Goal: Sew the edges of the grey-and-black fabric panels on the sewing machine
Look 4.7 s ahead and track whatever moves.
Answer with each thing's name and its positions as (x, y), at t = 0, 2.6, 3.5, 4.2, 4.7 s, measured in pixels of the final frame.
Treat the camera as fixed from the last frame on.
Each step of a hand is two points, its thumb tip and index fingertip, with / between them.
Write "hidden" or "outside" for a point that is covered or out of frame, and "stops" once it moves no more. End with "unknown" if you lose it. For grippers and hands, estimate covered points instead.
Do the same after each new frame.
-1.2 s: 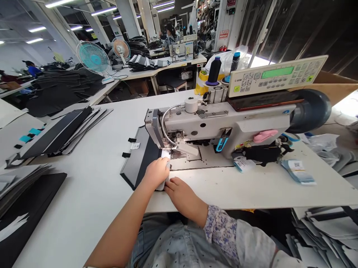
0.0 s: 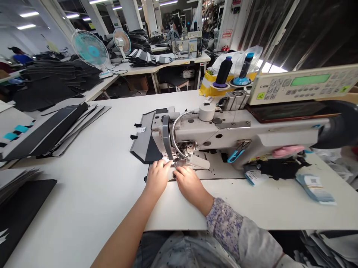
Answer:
grey-and-black panel with tabs: (149, 137) (59, 130) stops
grey fabric panel: (8, 179) outside (142, 166) (145, 163) (146, 156)
left hand: (164, 169)/(172, 162) outside (164, 211)/(164, 200) (165, 201)/(166, 202) (164, 192)/(171, 188)
right hand: (179, 176)/(173, 175) (181, 193)/(178, 183) (170, 190)/(163, 186) (174, 200)/(176, 205) (178, 192)/(175, 190)

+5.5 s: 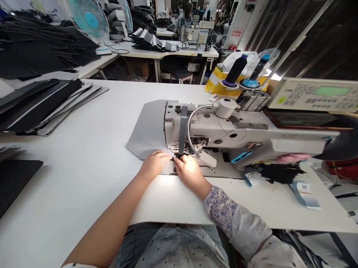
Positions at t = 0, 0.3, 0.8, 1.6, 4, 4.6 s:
grey fabric panel: (149, 131) (149, 129) (149, 128) (109, 205) (106, 198) (118, 195)
long black fabric strip: (16, 185) (16, 185) (16, 185) (16, 185) hidden (115, 174)
left hand: (168, 159)/(172, 159) (168, 156)/(172, 157) (156, 151)/(155, 150) (171, 168)/(176, 161) unknown
right hand: (177, 164)/(175, 158) (177, 164)/(176, 158) (178, 163)/(177, 158) (177, 169)/(178, 171) stops

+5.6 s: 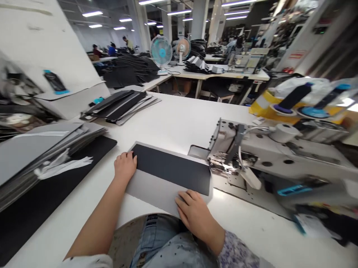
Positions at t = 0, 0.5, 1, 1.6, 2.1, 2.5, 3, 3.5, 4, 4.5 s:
grey fabric panel: (167, 180) (160, 174) (163, 167) (168, 154) (170, 152) (165, 159) (155, 182) (158, 177) (163, 164) (163, 162)
long black fabric strip: (169, 168) (166, 161) (170, 155) (174, 142) (176, 142) (170, 149) (158, 173) (161, 169) (166, 154) (167, 152)
left hand: (138, 158)/(135, 153) (200, 175)/(203, 165) (204, 170)/(214, 167) (201, 160)/(205, 163) (200, 168)/(203, 164) (199, 169)/(199, 166) (204, 170)/(210, 166) (204, 178)/(212, 174) (198, 165)/(208, 167) (198, 161)/(207, 163)
right hand: (179, 207)/(174, 201) (215, 173)/(210, 170) (213, 172)/(210, 171) (214, 171)/(210, 167) (214, 169)/(212, 166) (211, 166)/(214, 169) (209, 173)/(205, 170) (211, 179)/(210, 179) (252, 174)/(251, 166) (256, 179)/(251, 172)

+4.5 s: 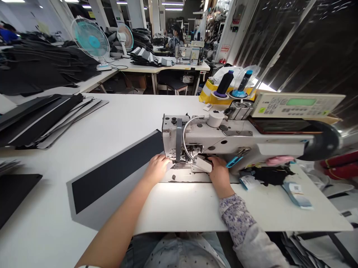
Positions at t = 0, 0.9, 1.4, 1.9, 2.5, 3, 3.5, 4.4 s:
grey fabric panel: (120, 182) (121, 209) (147, 219) (148, 205) (146, 201) (145, 199) (147, 182) (148, 180)
long black fabric strip: (119, 170) (111, 200) (130, 206) (133, 188) (133, 191) (133, 187) (135, 175) (138, 175)
small black webbing loop: hidden (212, 164) (212, 163) (195, 164) (176, 165) (178, 164) (179, 164) hidden
left hand: (162, 164)/(171, 163) (162, 170)/(166, 164) (166, 176)/(171, 169) (167, 163)/(167, 163) (170, 174)/(174, 168) (169, 170)/(174, 166) (168, 161)/(168, 162) (175, 182)/(175, 173)
right hand: (213, 164)/(208, 158) (211, 164)/(208, 159) (210, 164)/(208, 159) (195, 169)/(191, 165) (179, 167)/(175, 162) unknown

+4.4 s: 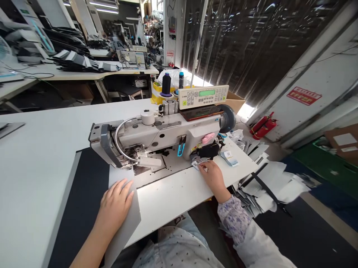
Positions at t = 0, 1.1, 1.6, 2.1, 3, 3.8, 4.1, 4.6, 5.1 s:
grey fabric panel: (98, 205) (98, 208) (99, 196) (99, 195) (98, 196) (98, 194) (99, 193) (94, 184) (96, 173)
long black fabric strip: (82, 205) (79, 209) (82, 196) (83, 197) (82, 199) (82, 197) (82, 196) (83, 186) (86, 174)
small white-and-blue label: (197, 165) (142, 172) hidden hidden hidden hidden hidden hidden hidden
small black webbing loop: hidden hidden hidden hidden (147, 180) (135, 173) (135, 173) hidden hidden
left hand: (134, 192)/(134, 183) (128, 178)/(129, 178) (125, 173)/(127, 172) (128, 191)/(133, 183) (147, 183)/(150, 175) (127, 185)/(132, 178) (128, 184)/(132, 177) (125, 180)/(128, 177) (123, 181)/(126, 177)
right hand: (197, 166)/(197, 168) (150, 170)/(148, 171) (166, 155)/(165, 154) (167, 150)/(167, 148) (149, 177)/(151, 180) (137, 173)/(136, 170) (137, 171)/(139, 171) (134, 197)/(134, 198) (135, 185)/(133, 184)

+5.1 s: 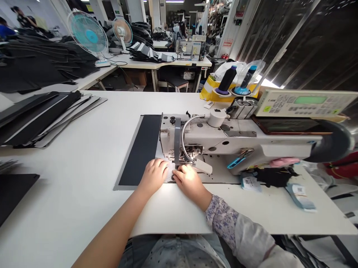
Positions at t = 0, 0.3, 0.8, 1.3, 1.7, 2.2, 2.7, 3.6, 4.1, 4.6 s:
grey fabric panel: (148, 152) (148, 147) (148, 147) (138, 161) (132, 178) (132, 174) (133, 173) (133, 152) (132, 155) (115, 186)
long black fabric strip: (141, 150) (143, 146) (141, 145) (130, 162) (123, 184) (125, 177) (126, 175) (128, 155) (127, 157) (110, 192)
small black webbing loop: hidden hidden hidden (155, 135) (142, 143) (143, 142) (144, 142) (144, 127) (142, 129) (115, 153)
small white-and-blue label: hidden hidden hidden (159, 143) (148, 150) (150, 148) (150, 148) (150, 132) (148, 134) (126, 155)
small black webbing loop: hidden hidden hidden hidden (156, 150) (157, 149) (158, 148) (157, 133) (156, 134) (136, 149)
left hand: (166, 168)/(169, 165) (165, 162)/(167, 162) (166, 161)/(167, 160) (163, 169)/(168, 166) (169, 174)/(175, 172) (171, 191)/(175, 178) (170, 190)/(179, 181) (165, 165)/(169, 164) (164, 160)/(165, 158) (170, 170)/(175, 167)
right hand: (175, 175)/(173, 173) (175, 171)/(173, 166) (175, 171)/(174, 165) (175, 174)/(174, 174) (173, 184)/(178, 188) (178, 184)/(181, 189) (178, 187)/(179, 189) (176, 169)/(175, 165) (176, 168)/(177, 166) (177, 169)/(176, 170)

